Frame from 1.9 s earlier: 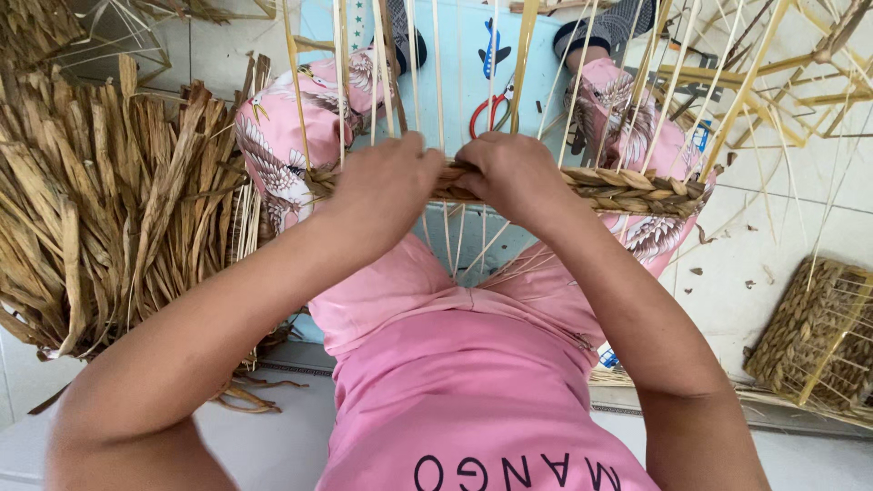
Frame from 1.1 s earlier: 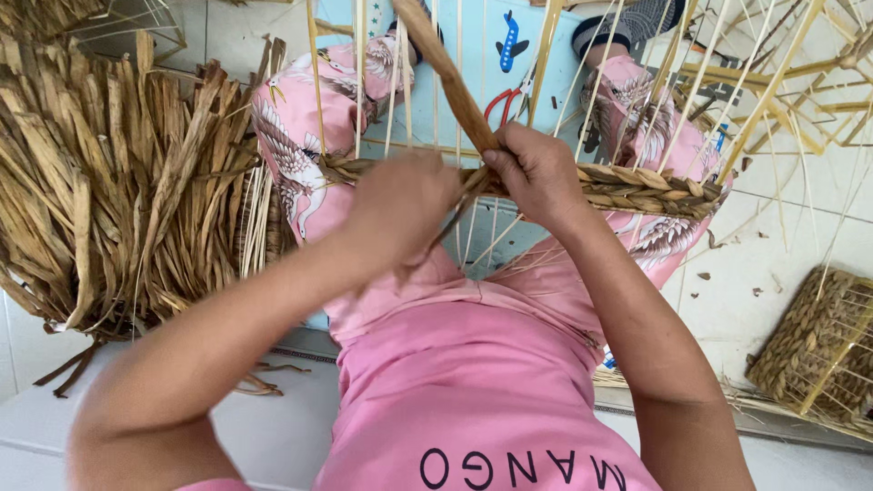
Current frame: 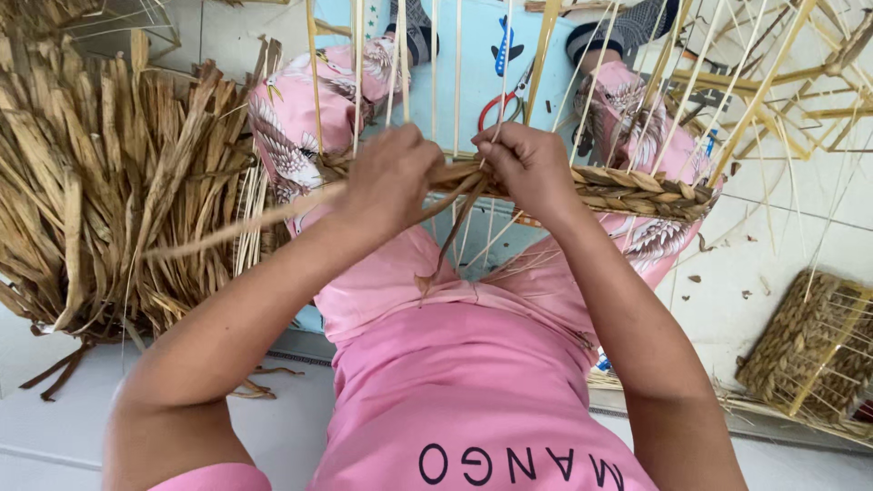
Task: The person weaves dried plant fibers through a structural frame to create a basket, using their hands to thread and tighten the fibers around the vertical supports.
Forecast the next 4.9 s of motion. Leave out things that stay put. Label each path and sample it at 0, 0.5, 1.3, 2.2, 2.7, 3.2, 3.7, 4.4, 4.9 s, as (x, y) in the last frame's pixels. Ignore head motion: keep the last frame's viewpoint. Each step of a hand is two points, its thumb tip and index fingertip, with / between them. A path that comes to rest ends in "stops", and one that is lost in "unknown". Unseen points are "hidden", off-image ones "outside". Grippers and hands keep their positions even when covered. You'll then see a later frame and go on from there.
dried fiber strand: (266, 218) (320, 150) (306, 180) (319, 222) (301, 154) (373, 77) (293, 149) (312, 160) (291, 175)
dried fiber strand: (450, 239) (434, 177) (405, 67) (284, 164) (361, 190) (433, 213) (433, 213) hidden hidden
left hand: (437, 174)/(437, 171) (429, 160)/(434, 152) (452, 142)/(454, 124) (421, 195)/(422, 183) (397, 164)/(400, 158) (441, 127)/(430, 119) (426, 166)/(413, 155) (413, 175)/(415, 161) (394, 165)/(392, 155)
right hand: (485, 146)/(479, 143) (487, 144)/(483, 140) (470, 164)/(480, 160) (462, 148)/(460, 138) (432, 172)/(445, 159) (463, 175)/(468, 167) (454, 167)/(442, 153) (460, 133)/(455, 137) (421, 159)/(424, 152)

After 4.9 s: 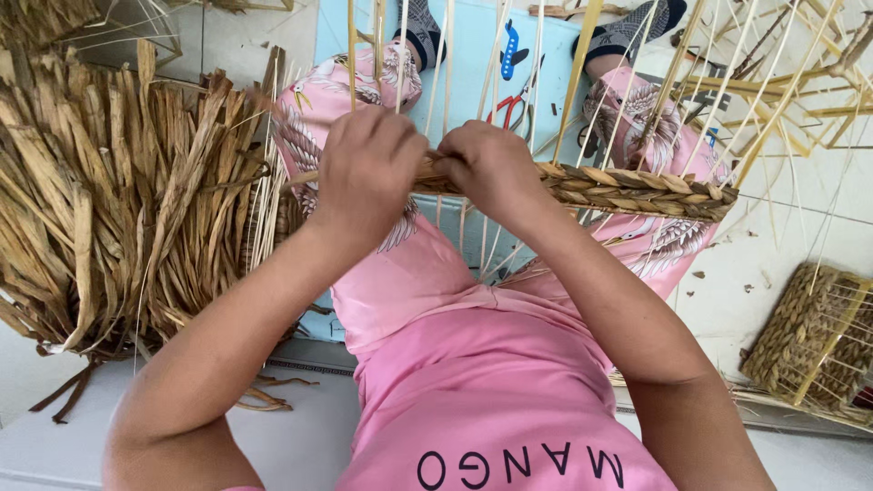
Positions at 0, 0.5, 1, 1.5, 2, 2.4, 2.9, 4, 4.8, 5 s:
partly woven basket frame: (546, 183) (546, 183) (542, 182) (524, 185) (539, 187) (524, 186) (527, 179) (545, 180) (555, 181) (556, 183)
dried fiber strand: (307, 177) (333, 201) (320, 210) (416, 192) (381, 213) (381, 213) (381, 213) (314, 209) (297, 163) (313, 142)
dried fiber strand: hidden (379, 107) (381, 88) (361, 132) (338, 183) (338, 183) (338, 183) (327, 167) hidden hidden
long dried fiber strand: hidden hidden hidden hidden hidden (220, 182) (337, 160) (234, 213) (254, 219) (260, 221)
left hand: (412, 167)/(410, 157) (440, 138)/(435, 141) (434, 152)/(443, 128) (410, 170)/(402, 150) (170, 157)/(169, 157) (157, 169)/(161, 166) (308, 176)/(313, 157) (452, 170)/(437, 157) (397, 150)/(399, 147) (415, 170)/(411, 160)
right hand: (439, 160)/(442, 153) (467, 158)/(471, 154) (466, 170)/(471, 162) (434, 175)/(427, 162) (465, 138)/(470, 108) (464, 136)/(465, 116) (478, 158)/(479, 111) (466, 184)/(463, 180) (438, 152)/(459, 134) (427, 152)/(442, 147)

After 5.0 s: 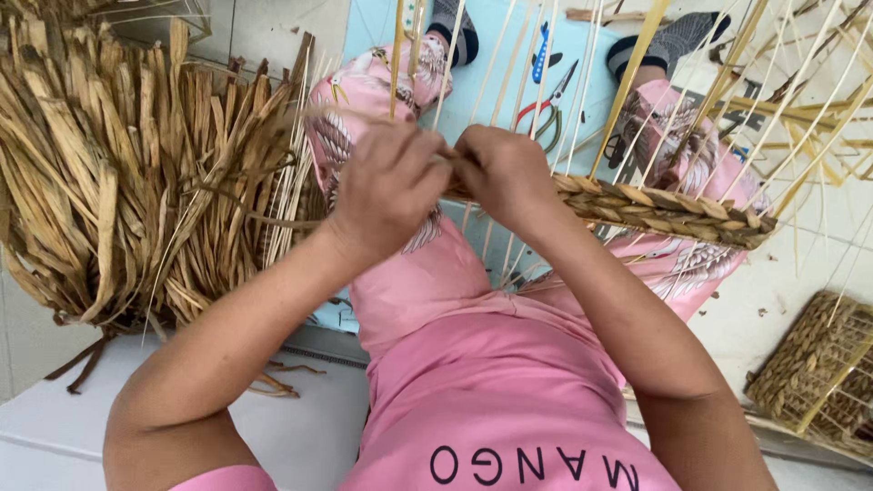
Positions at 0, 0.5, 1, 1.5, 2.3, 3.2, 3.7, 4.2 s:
dried fiber strand: (336, 143) (386, 84) (279, 164) (327, 184) (358, 168) (247, 106) (258, 158) (399, 179)
long dried fiber strand: (280, 221) (263, 214) (263, 214) (280, 211) (359, 135) (382, 139) (347, 116) (270, 181)
left hand: (440, 178)/(436, 168) (443, 125)/(442, 114) (424, 161)/(417, 157) (431, 196)/(428, 185) (280, 118)/(275, 105) (452, 148)/(452, 96) (378, 182)/(411, 189) (386, 158)/(387, 151)
right hand: (450, 159)/(465, 155) (475, 161)/(480, 152) (454, 155)/(450, 148) (460, 146)/(455, 141) (423, 168)/(431, 159) (445, 171)/(446, 159) (424, 152)/(432, 147) (432, 137)/(427, 126)

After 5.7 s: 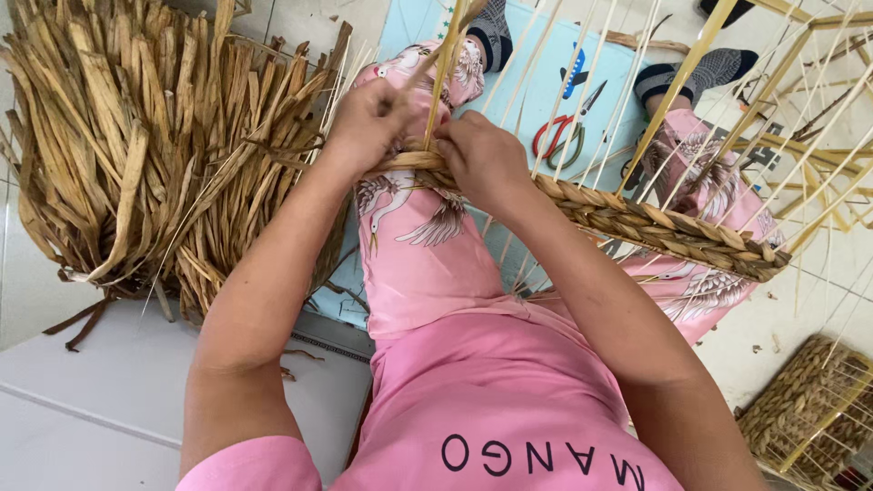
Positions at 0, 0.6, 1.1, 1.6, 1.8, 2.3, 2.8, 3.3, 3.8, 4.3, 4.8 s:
partly woven basket frame: (600, 213) (595, 211) (553, 215) (553, 215) (553, 215) (553, 215) (553, 215) (553, 215) (572, 208) (573, 204) (584, 206)
dried fiber strand: (402, 161) (303, 166) (303, 166) (303, 166) (303, 166) (303, 166) (303, 166) (303, 166) (303, 166) (299, 153) (324, 159)
long dried fiber strand: (423, 68) (467, 143) (333, 98) stops
thin pale stick: hidden hidden hidden hidden hidden (290, 236) (212, 226) (492, 130) (521, 63) (433, 104) (430, 117)
left hand: (425, 115)/(413, 115) (450, 130)/(464, 106) (189, 170)/(199, 176) (294, 192)/(283, 186) (294, 194)/(287, 190) (167, 262)/(164, 259) outside/(10, 243) (326, 204)/(332, 195) (372, 164)/(374, 153) (381, 159)/(335, 119) (414, 171)/(414, 161)
right hand: (442, 145)/(442, 138) (440, 170)/(431, 120) (604, 183)/(577, 201) (682, 242)/(613, 262) (689, 242)/(605, 267) (522, 168)/(489, 169) (431, 184)/(418, 183) (563, 98)/(559, 96) (644, 37)/(635, 39) (444, 79)/(445, 78) (434, 77)/(448, 56)

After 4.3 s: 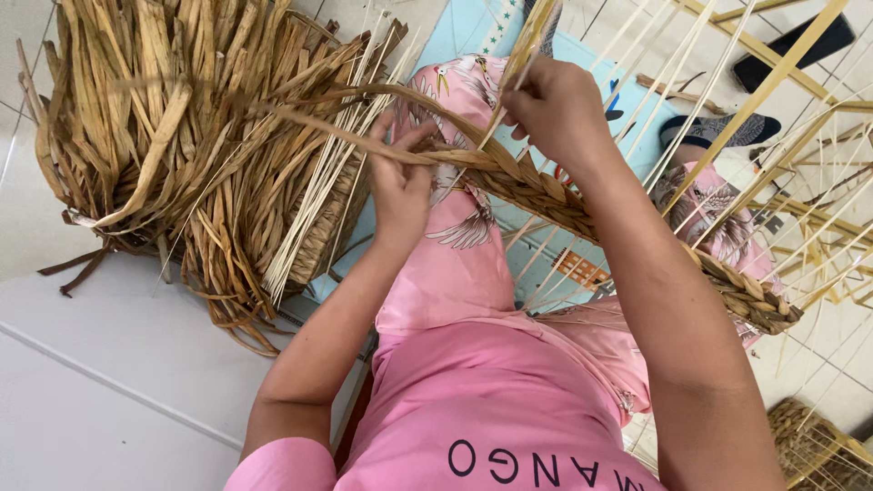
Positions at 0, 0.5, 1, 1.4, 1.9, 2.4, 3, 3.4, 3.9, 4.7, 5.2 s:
partly woven basket frame: (628, 235) (628, 239) (631, 235) (634, 238) (637, 236) (635, 235) (637, 236) (640, 239) (644, 253) (657, 257) (666, 256)
dried fiber strand: (355, 139) (374, 149) (377, 143) (377, 143) (479, 294) (619, 232) (533, 267) (533, 267) (490, 231) (602, 270) (602, 270)
long dried fiber strand: (402, 91) (402, 91) (398, 86) (373, 98) (433, 60) (515, 72) (525, 54) (584, 82) (512, 191) (626, 160) (571, 182)
thin pale stick: (498, 116) (487, 125) (470, 180) (471, 192) (430, 259) stops
left hand: (430, 160)/(393, 113) (457, 177)/(458, 167) (457, 174)/(461, 161) (461, 179)/(466, 166) (473, 131)/(479, 121) (483, 125)/(499, 129) (481, 134)/(500, 128) (487, 131)/(486, 130) (515, 146)/(517, 143) (515, 164)/(513, 164) (539, 150)/(538, 140)
right hand: (509, 94)/(509, 93) (499, 90)/(518, 73) (465, 121)/(486, 116) (465, 123)/(466, 119) (484, 186)/(487, 180) (516, 138)/(517, 105) (492, 153)/(495, 134) (517, 189)/(517, 175) (496, 271)/(494, 250) (585, 178)/(632, 119) (586, 207)/(597, 199)

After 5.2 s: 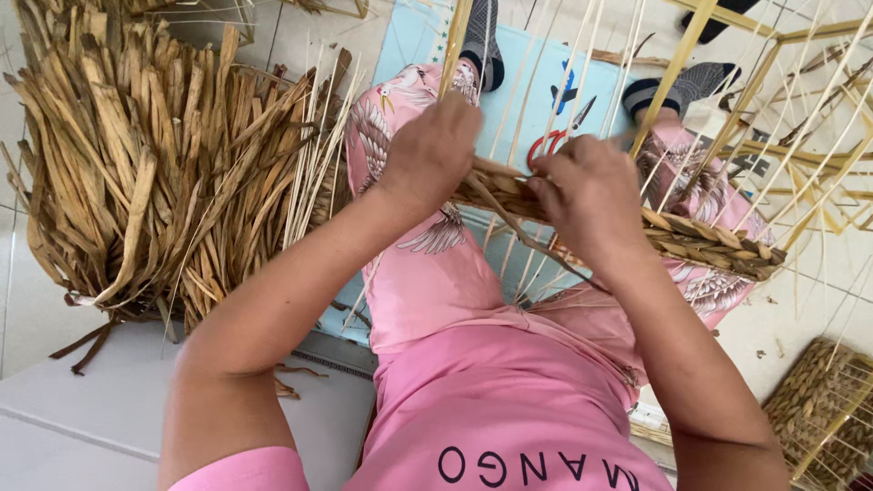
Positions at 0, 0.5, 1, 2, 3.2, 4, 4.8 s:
partly woven basket frame: (610, 222) (607, 228) (607, 225) (605, 225) (602, 222) (583, 209) (571, 211)
dried fiber strand: (532, 243) (668, 170) (468, 204) hidden (582, 285) (556, 260) (556, 260)
long dried fiber strand: (505, 170) (719, 150) (568, 76) (508, 184) (529, 110) hidden hidden
left hand: (473, 146)/(470, 136) (475, 165)/(477, 165) (477, 172)/(479, 153) (489, 160)/(477, 163) (497, 161)/(490, 154) (342, 120)/(336, 97) (201, 218)/(191, 213)
right hand: (529, 190)/(537, 180) (531, 175)/(534, 171) (486, 225)/(479, 210) (533, 186)/(545, 172) (528, 166)/(529, 176) (545, 191)/(567, 190) (548, 187)/(563, 189)

